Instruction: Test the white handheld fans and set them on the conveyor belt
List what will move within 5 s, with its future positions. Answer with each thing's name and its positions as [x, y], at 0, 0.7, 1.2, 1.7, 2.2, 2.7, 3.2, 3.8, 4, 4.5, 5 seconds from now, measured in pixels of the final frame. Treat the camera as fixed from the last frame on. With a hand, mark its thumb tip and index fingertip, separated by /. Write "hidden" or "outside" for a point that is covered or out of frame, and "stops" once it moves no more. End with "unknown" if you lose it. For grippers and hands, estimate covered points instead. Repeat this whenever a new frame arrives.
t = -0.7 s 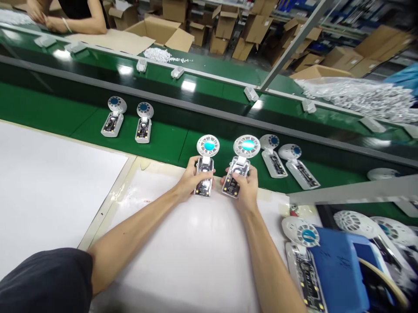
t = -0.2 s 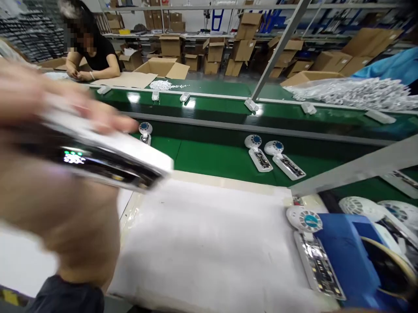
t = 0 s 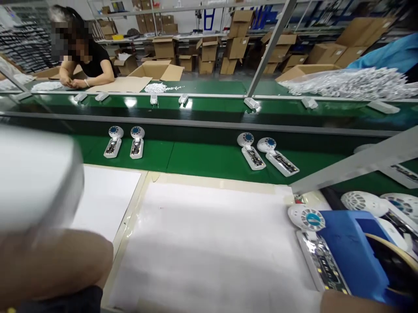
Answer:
white handheld fan: [187, 148] [183, 141] [164, 145] stops
white handheld fan: [217, 143] [231, 126] [207, 134] stops
white handheld fan: [250, 151] [217, 153] [200, 154] [218, 146] [216, 125] [206, 111] [212, 115] [206, 115] [207, 115] [208, 114] [213, 116]
white handheld fan: [277, 156] [277, 156] [247, 149] [282, 128] hidden hidden hidden hidden hidden hidden hidden

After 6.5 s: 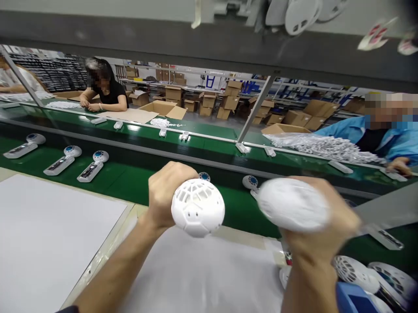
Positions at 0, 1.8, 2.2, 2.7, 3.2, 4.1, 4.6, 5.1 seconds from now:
white handheld fan: [195, 205] [143, 180] stops
white handheld fan: [204, 178] [174, 180] [173, 168] [183, 154] [200, 161] [205, 166] stops
white handheld fan: [253, 186] [225, 188] [254, 168] [275, 167] [269, 171] [254, 176] [254, 178] [257, 176]
left hand: [198, 183]/[195, 185] [183, 188]/[174, 178] [181, 173]/[172, 165] [190, 165]/[180, 143] [207, 178]/[193, 148] [212, 187]/[198, 148] stops

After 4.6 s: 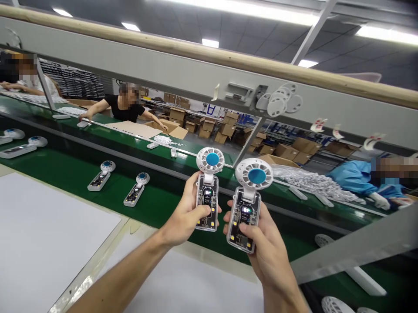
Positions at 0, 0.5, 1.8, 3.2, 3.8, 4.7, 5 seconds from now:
white handheld fan: [208, 189] [208, 189] [165, 187] [163, 193] stops
white handheld fan: [248, 204] [250, 203] hidden [212, 220] stops
white handheld fan: [303, 243] [303, 243] [303, 243] [183, 198] [184, 196] [187, 184] [188, 183]
white handheld fan: [349, 263] [349, 263] [349, 263] [349, 263] [256, 220] [236, 222] [229, 220]
left hand: [213, 206]/[202, 173] [211, 205]/[202, 174] [187, 187]/[179, 187] [190, 206]/[178, 202] [186, 203]/[183, 195] [193, 189]/[188, 179] [192, 188]/[188, 177]

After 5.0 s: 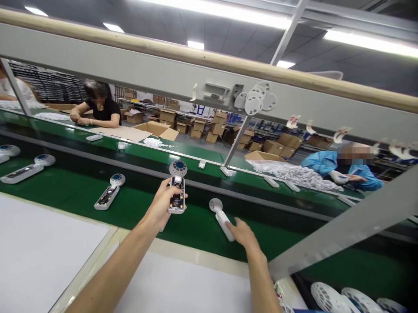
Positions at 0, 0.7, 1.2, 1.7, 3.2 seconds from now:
white handheld fan: [177, 186] [185, 186] [191, 191] [195, 191] [196, 195]
white handheld fan: [222, 219] [208, 210] [229, 199] [235, 201] [243, 201]
left hand: [182, 191]/[178, 179] [189, 197]/[184, 178] [196, 206]/[189, 180] [199, 210]/[199, 183] [203, 213]/[201, 186]
right hand: [229, 222]/[235, 221] [208, 213]/[205, 213] [224, 208]/[229, 188] [229, 210]/[236, 186] [235, 212]/[240, 186]

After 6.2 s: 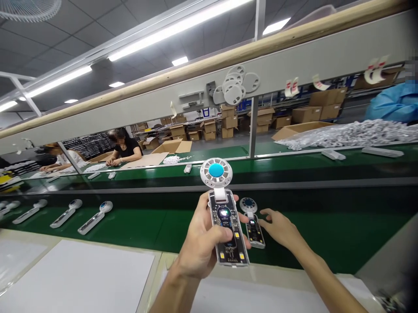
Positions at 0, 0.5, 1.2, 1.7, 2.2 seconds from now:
white handheld fan: [224, 211] [224, 210] [194, 241] [193, 228] [193, 216]
left hand: [237, 233]/[228, 197] [238, 229]/[229, 197] [205, 208]/[199, 211] unknown
right hand: [260, 217]/[260, 213] [261, 215]/[259, 212] [260, 214]/[258, 211] [269, 208]/[263, 206] [269, 201]/[266, 199]

